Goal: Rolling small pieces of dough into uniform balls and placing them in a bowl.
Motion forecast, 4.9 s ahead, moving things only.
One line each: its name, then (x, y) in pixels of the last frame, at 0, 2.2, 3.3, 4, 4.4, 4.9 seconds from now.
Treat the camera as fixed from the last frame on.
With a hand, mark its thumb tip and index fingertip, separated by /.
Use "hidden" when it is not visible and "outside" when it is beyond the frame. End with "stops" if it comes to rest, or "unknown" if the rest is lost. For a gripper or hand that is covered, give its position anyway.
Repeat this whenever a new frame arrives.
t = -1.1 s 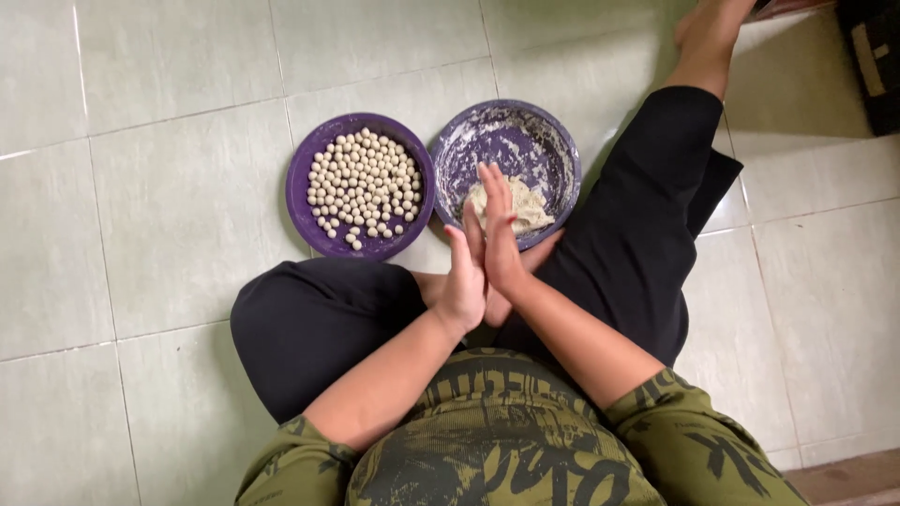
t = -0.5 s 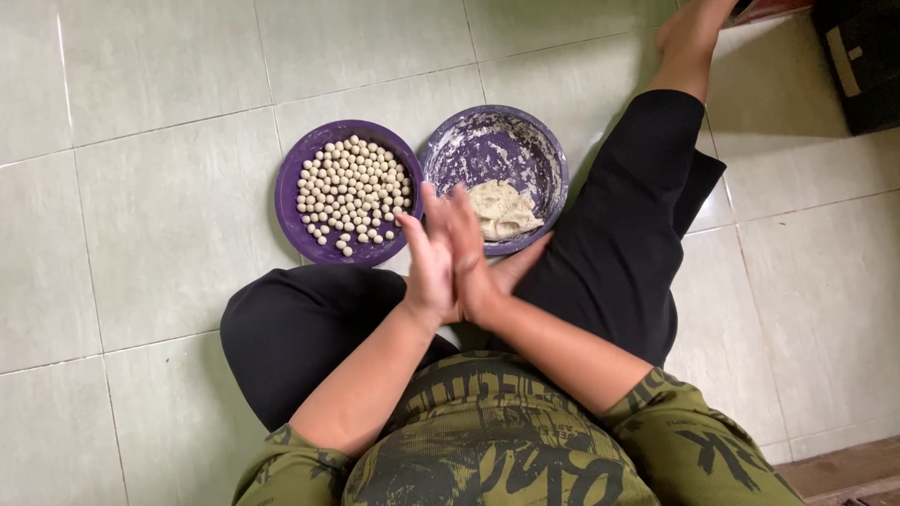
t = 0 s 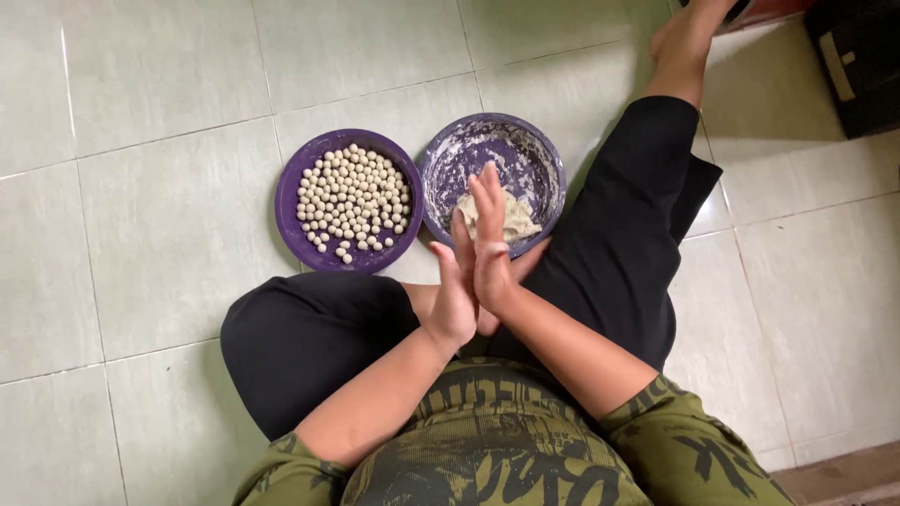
large dough lump: (509, 218) (509, 218) (481, 215) (489, 212) (489, 212) (478, 214)
small dough ball: hidden hidden hidden (459, 243) (458, 248) (430, 244)
left hand: (458, 236)/(446, 211) (421, 246)/(452, 191) (311, 212)/(323, 215) (464, 243)/(459, 229) (459, 252)/(457, 244) (430, 240)/(426, 234)
right hand: (498, 252)/(465, 182) (441, 251)/(465, 189) (492, 232)/(492, 218) (464, 249)/(465, 236) (459, 259)/(459, 245) (491, 220)/(487, 212)

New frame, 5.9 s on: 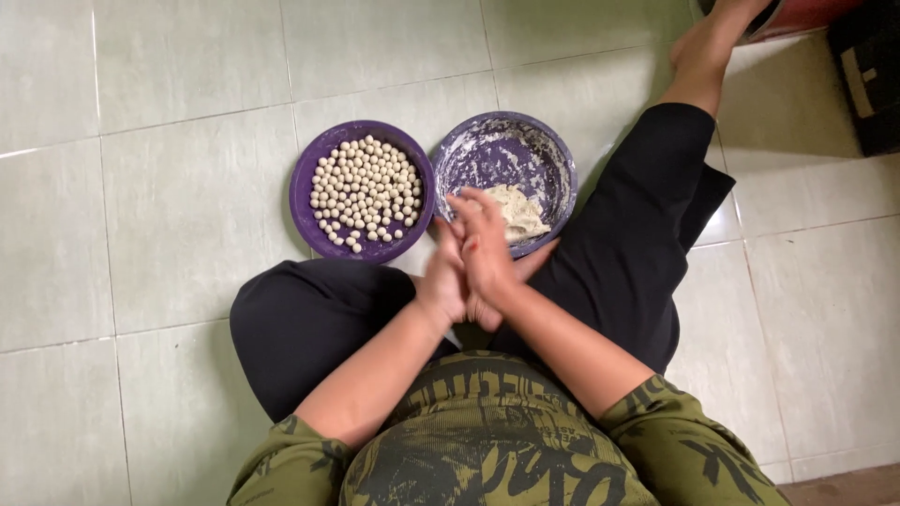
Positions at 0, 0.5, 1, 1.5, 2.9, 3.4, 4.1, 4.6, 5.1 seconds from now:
large dough lump: (516, 212) (516, 212) (516, 212) (516, 212) (516, 212) (516, 212) (516, 212) (491, 214) (489, 215)
left hand: (438, 216)/(466, 204) (439, 231)/(470, 203) (424, 224)/(465, 196) (442, 227)/(470, 199) (420, 232)/(434, 184) (457, 228)/(440, 194) (458, 215)/(499, 214) (332, 192)/(349, 204) (360, 213)/(360, 219)
right hand: (474, 238)/(451, 198) (508, 279)/(457, 213) (480, 273)/(456, 207) (505, 265)/(462, 186) (534, 232)/(507, 174) (511, 242)/(493, 174) (472, 245)/(454, 190) (500, 232)/(501, 213) (503, 229)/(507, 212)

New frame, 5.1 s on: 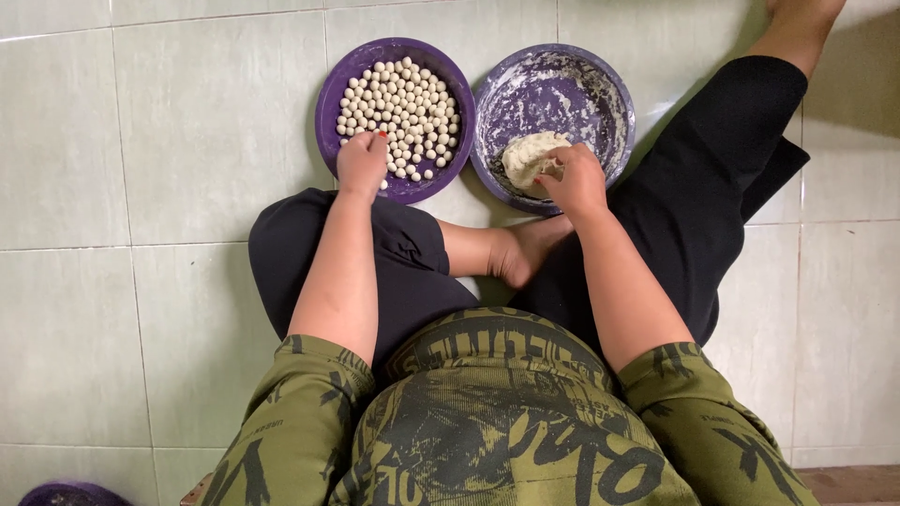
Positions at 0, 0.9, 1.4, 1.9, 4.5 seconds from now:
large dough lump: (533, 159) (590, 149) stops
left hand: (389, 141)/(388, 148) (477, 144)/(520, 145) (482, 157)/(498, 123) (498, 151)/(520, 118) (485, 138)/(515, 93)
right hand: (542, 178)/(550, 159) (515, 169)/(507, 157) (538, 188)/(506, 121) (585, 164)/(564, 90) (593, 167)/(581, 94)

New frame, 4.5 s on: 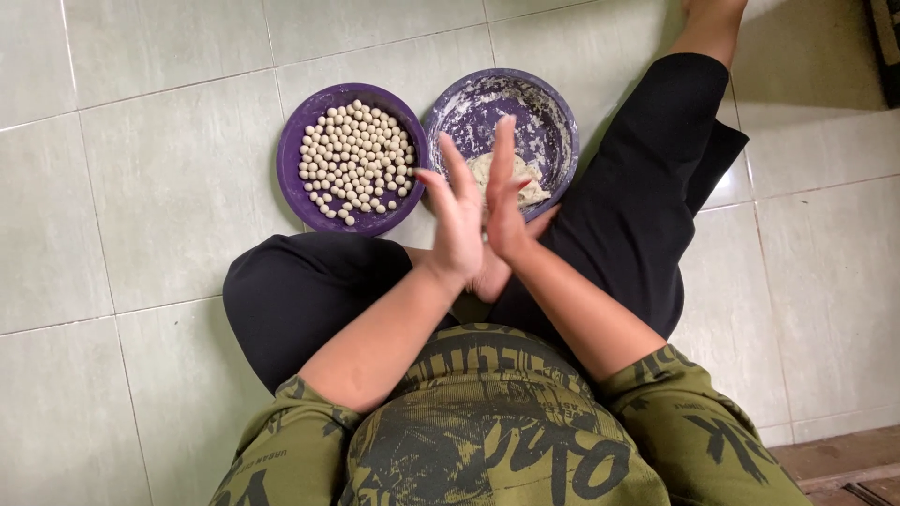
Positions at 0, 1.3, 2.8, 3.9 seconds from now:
large dough lump: (520, 180) (520, 180) (494, 177) (506, 176)
left hand: (420, 174)/(447, 128) (376, 170)/(396, 192) (346, 175)/(356, 184) (498, 208)/(486, 169)
right hand: (530, 185)/(509, 120) (512, 164)/(502, 155) (491, 196)/(483, 175) (507, 170)/(505, 146)

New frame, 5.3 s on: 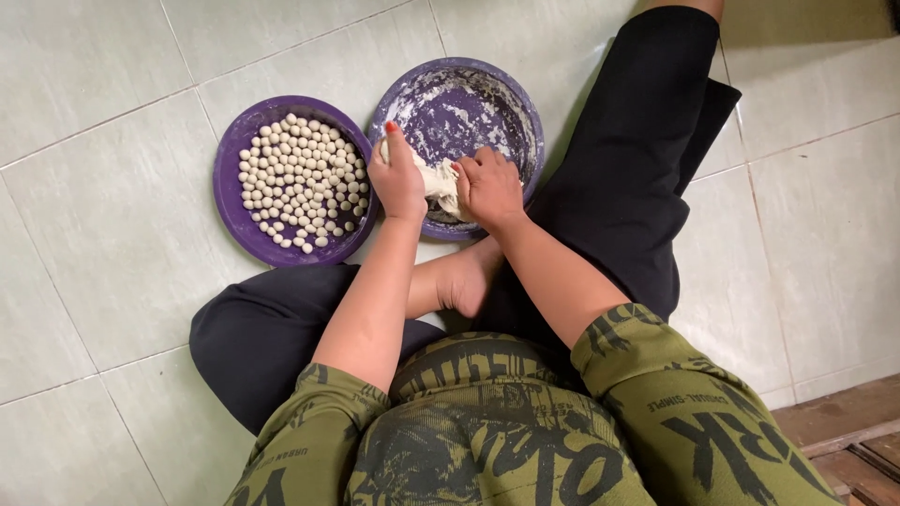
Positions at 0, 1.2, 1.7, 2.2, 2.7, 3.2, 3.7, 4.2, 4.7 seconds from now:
large dough lump: (456, 191) (476, 255) stops
handful of dough: (419, 171) (486, 188) (425, 161) (466, 168) (463, 182) (440, 196) (448, 209) (455, 191) (439, 222)
left hand: (386, 122)/(406, 142) (383, 180)/(409, 154) (457, 138)/(445, 143) (466, 171)/(468, 152) (449, 185)/(469, 157) (406, 163)/(444, 192) (402, 190)/(401, 138) (427, 181)/(469, 175) (394, 156)/(472, 206)
right hand: (452, 167)/(465, 173) (503, 123)/(495, 174) (548, 124)/(465, 167) (504, 129)/(448, 157) (478, 150)/(446, 182) (501, 151)/(444, 146) (487, 187)/(431, 157) (478, 152)/(488, 108) (456, 195)/(442, 155)

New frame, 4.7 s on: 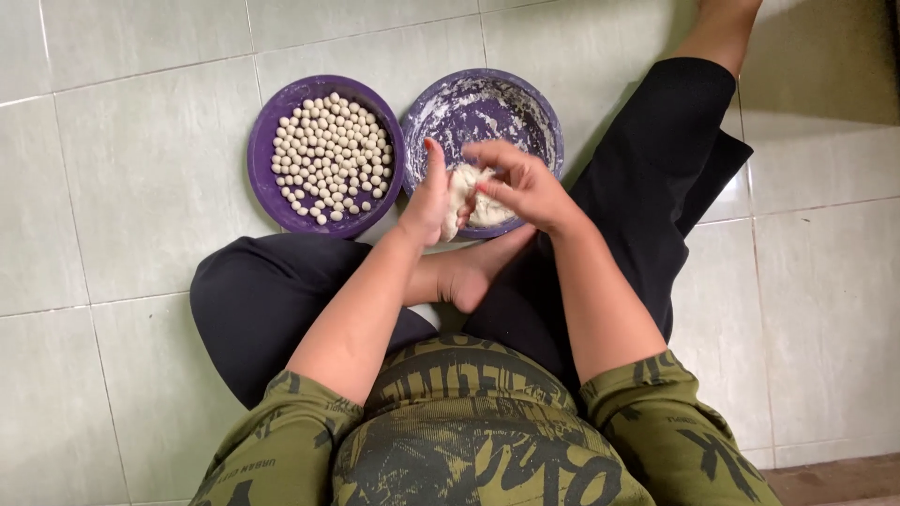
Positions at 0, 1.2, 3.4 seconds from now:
left hand: (428, 125)/(490, 190) (476, 180)/(475, 192) (402, 149)/(452, 125)
right hand: (476, 181)/(470, 142) (468, 187)/(473, 174) (483, 202)/(464, 139)

